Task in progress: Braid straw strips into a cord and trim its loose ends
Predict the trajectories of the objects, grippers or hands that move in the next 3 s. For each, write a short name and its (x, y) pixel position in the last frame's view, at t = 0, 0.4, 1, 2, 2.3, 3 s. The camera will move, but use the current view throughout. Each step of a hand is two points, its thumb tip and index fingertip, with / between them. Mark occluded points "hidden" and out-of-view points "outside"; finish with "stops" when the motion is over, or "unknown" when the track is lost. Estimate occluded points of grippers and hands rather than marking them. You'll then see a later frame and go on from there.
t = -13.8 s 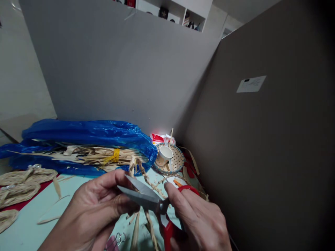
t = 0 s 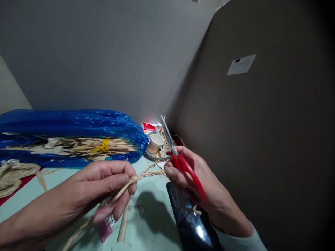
red-handled scissors: (177, 158) (162, 163) (176, 156) (158, 176) (152, 178) (167, 160)
braided straw cord: (134, 180) (140, 174) (120, 153) (118, 166) (120, 169) (135, 164)
right hand: (160, 172)/(171, 157) (149, 172)/(158, 162) (176, 175)/(176, 150) (170, 189)/(161, 159) (164, 184)/(158, 159) (158, 172)/(160, 152)

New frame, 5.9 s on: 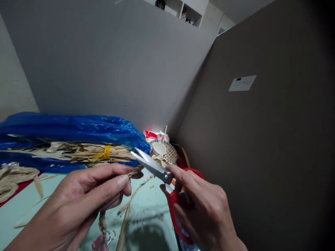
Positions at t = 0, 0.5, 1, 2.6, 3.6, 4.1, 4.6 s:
red-handled scissors: (170, 179) (167, 182) (168, 185) (226, 175) (163, 194) (162, 191) (161, 188)
braided straw cord: hidden hidden (131, 181) (153, 184) (109, 188) (109, 188) (116, 183)
right hand: (178, 189)/(167, 170) (170, 193)/(168, 168) (175, 184)/(169, 168) (186, 176)/(200, 166) (167, 205)/(163, 183) (172, 198)/(165, 176) (175, 195)/(161, 183)

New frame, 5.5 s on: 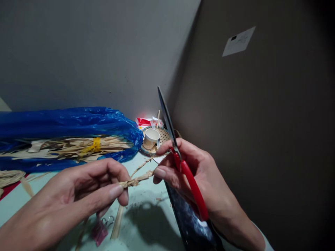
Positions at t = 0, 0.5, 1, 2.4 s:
red-handled scissors: (179, 158) (179, 155) (148, 187) (165, 167)
braided straw cord: (131, 183) (116, 178) hidden (111, 165)
left hand: (124, 183)/(120, 189) (115, 179)/(112, 179) unknown
right hand: (151, 165)/(158, 159) (156, 160)/(165, 153) (141, 195)/(147, 176) (144, 182)/(158, 174)

